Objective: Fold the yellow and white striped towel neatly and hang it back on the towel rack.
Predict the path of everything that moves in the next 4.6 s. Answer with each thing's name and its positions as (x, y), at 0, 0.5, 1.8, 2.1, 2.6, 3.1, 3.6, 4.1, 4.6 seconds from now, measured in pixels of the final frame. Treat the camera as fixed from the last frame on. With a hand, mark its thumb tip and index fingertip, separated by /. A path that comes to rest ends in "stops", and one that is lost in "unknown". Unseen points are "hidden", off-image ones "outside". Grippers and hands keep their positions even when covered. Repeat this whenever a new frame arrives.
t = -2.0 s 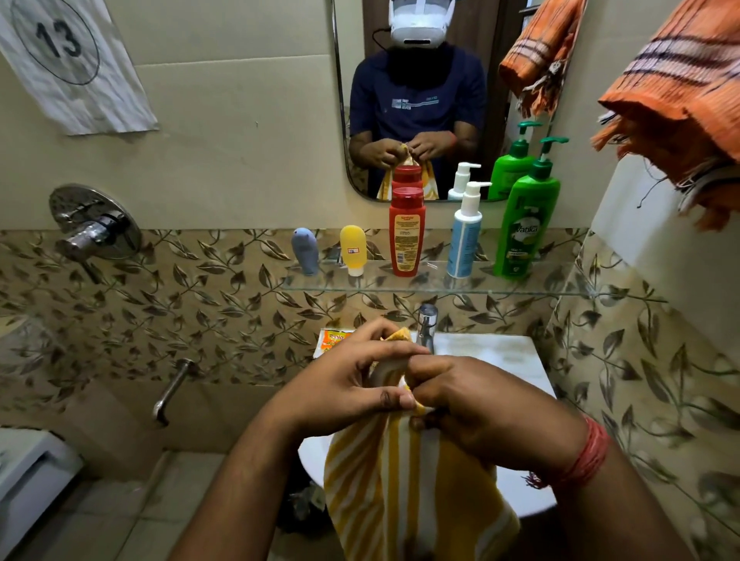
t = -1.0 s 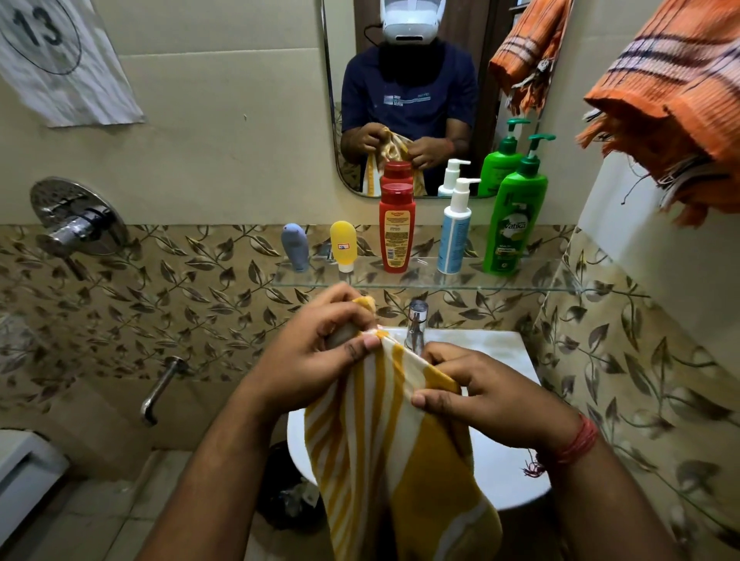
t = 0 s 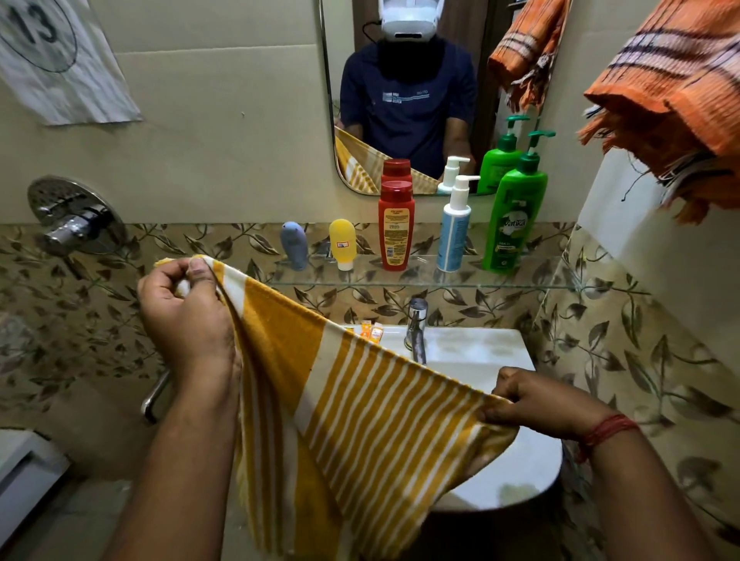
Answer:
yellow and white striped towel: (347, 416) (333, 417) (332, 417) (334, 415) (338, 414) (384, 434) (401, 458) (395, 456) (396, 465)
left hand: (194, 258)/(195, 262) (199, 248)/(200, 250) (184, 253)/(182, 252) (195, 250)/(194, 250) (191, 254)/(187, 253) (284, 257)/(289, 255) (376, 295)/(405, 289) (393, 314)/(399, 286) (394, 317)/(402, 308)
right hand: (475, 413)/(499, 422) (468, 433)/(484, 444) (476, 417)/(473, 427) (478, 418)/(475, 425) (489, 411)/(496, 409) (539, 392)/(521, 379) (426, 348)/(411, 333) (407, 315)/(410, 321) (400, 321)/(407, 323)

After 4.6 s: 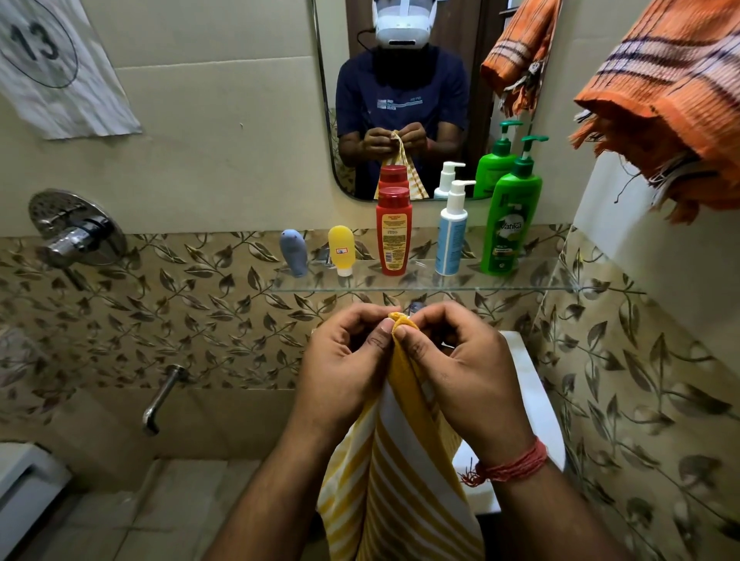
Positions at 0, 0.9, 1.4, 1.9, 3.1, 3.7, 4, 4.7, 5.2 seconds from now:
yellow and white striped towel: (399, 468) (391, 468) (342, 410) (340, 407) (304, 427) (314, 428) (317, 423) (316, 408) (309, 398)
left hand: (393, 322)/(402, 313) (369, 302)/(380, 301) (218, 251)/(210, 247) (197, 261)/(190, 256) (153, 259)/(139, 254) (147, 263)/(135, 256) (156, 260)/(144, 250) (169, 258)/(159, 251) (175, 252)/(164, 244)
right hand: (400, 326)/(406, 328) (380, 328)/(397, 329) (420, 404)/(454, 409) (474, 409)/(496, 409) (440, 442)/(427, 415) (461, 403)/(455, 390) (462, 402)/(474, 381) (451, 392)/(453, 353) (445, 401)/(443, 406)

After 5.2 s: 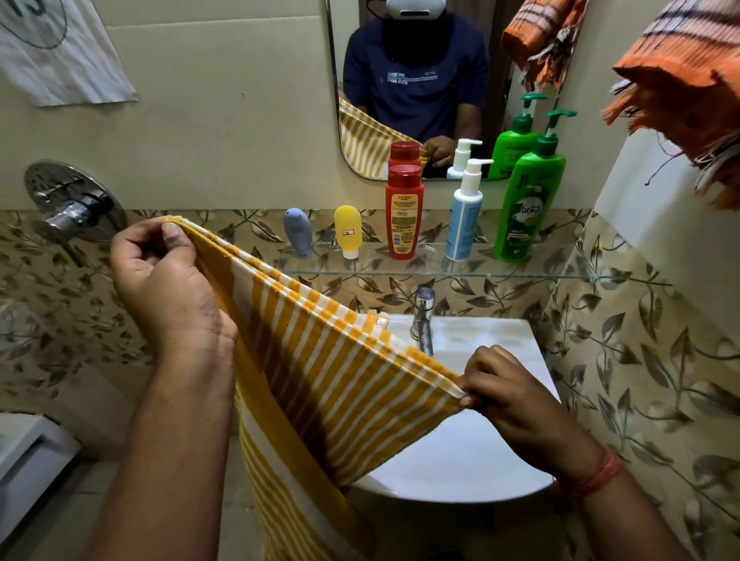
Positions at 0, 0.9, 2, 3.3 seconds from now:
yellow and white striped towel: (312, 387) (401, 406) (413, 447) (412, 454)
left hand: (171, 229)/(157, 220) (219, 247)/(222, 238) (219, 303)/(219, 281) (238, 306)/(254, 269)
right hand: (455, 393)/(452, 398) (605, 349)/(573, 341) (620, 323)/(622, 299) (539, 342)/(535, 326)

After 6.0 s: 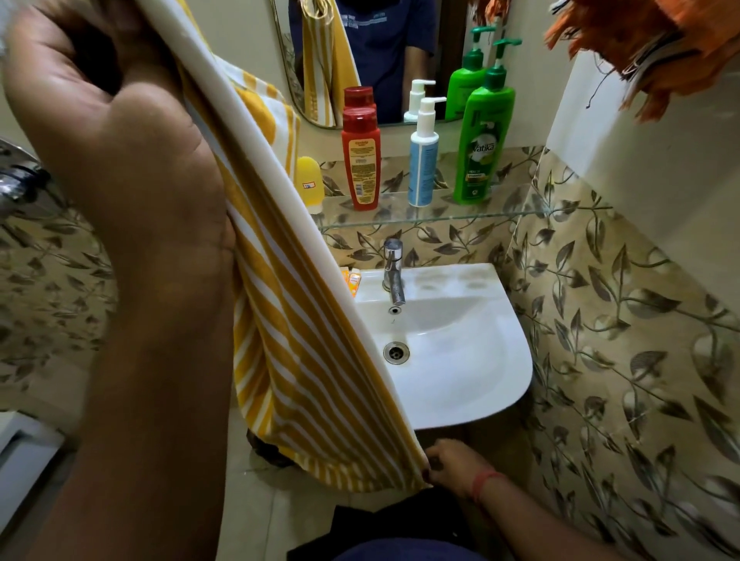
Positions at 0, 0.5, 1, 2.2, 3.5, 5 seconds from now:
yellow and white striped towel: hidden hidden (331, 328) (354, 333) (359, 342) (400, 298)

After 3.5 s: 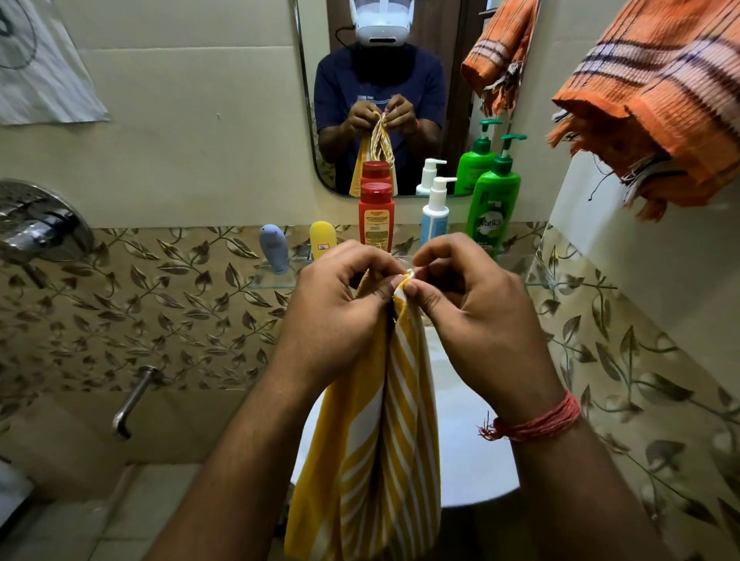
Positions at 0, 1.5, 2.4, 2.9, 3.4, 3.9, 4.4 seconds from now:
yellow and white striped towel: (372, 428) (415, 380) (401, 415) (393, 414) (391, 418) (426, 416) (484, 485)
left hand: (394, 277)/(401, 273) (247, 219)/(252, 221) (354, 275)/(379, 258) (397, 269)/(418, 260) (399, 299)/(414, 267) (459, 292)/(474, 265) (581, 366)/(616, 349)
right hand: (405, 281)/(412, 262) (599, 240)/(582, 231) (477, 295)/(457, 285) (394, 281)/(407, 258) (398, 280)/(419, 255) (464, 254)/(478, 223) (586, 334)/(604, 298)

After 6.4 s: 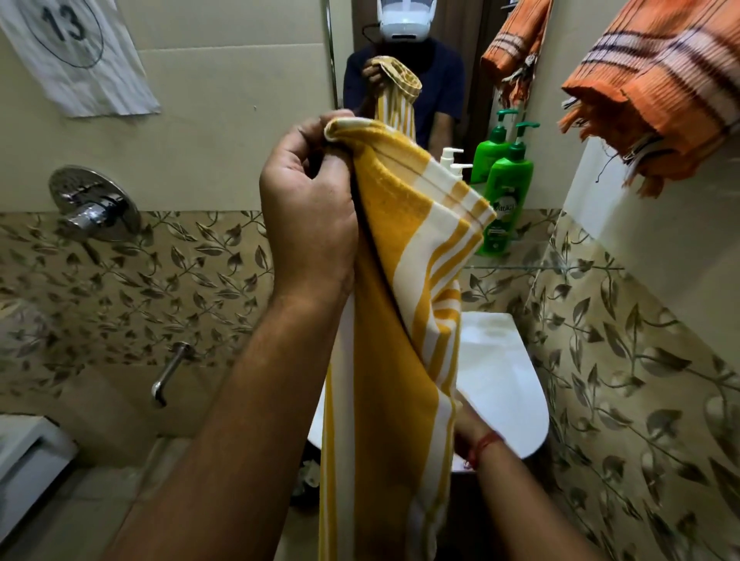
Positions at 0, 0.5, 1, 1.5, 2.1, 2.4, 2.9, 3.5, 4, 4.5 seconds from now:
yellow and white striped towel: (393, 341) (386, 368) (407, 343) (436, 336) (434, 322) (429, 307) (428, 306) (437, 282) (430, 326) (438, 337)
left hand: (336, 142)/(348, 116) (347, 208)/(361, 188) (335, 212)/(345, 195) (383, 213)/(382, 211) (364, 174)/(361, 191) (364, 164)/(358, 178) (357, 144)/(339, 151) (418, 281)/(419, 269) (421, 270)/(411, 262) (433, 306)/(420, 286)
right hand: (418, 384)/(408, 381) (411, 305)/(405, 271) (452, 238)/(472, 248) (493, 229)/(503, 230) (499, 188)/(496, 159) (519, 170)/(529, 134) (529, 157)/(542, 125) (497, 163)/(508, 138) (468, 282)/(467, 258) (487, 271)/(512, 224)

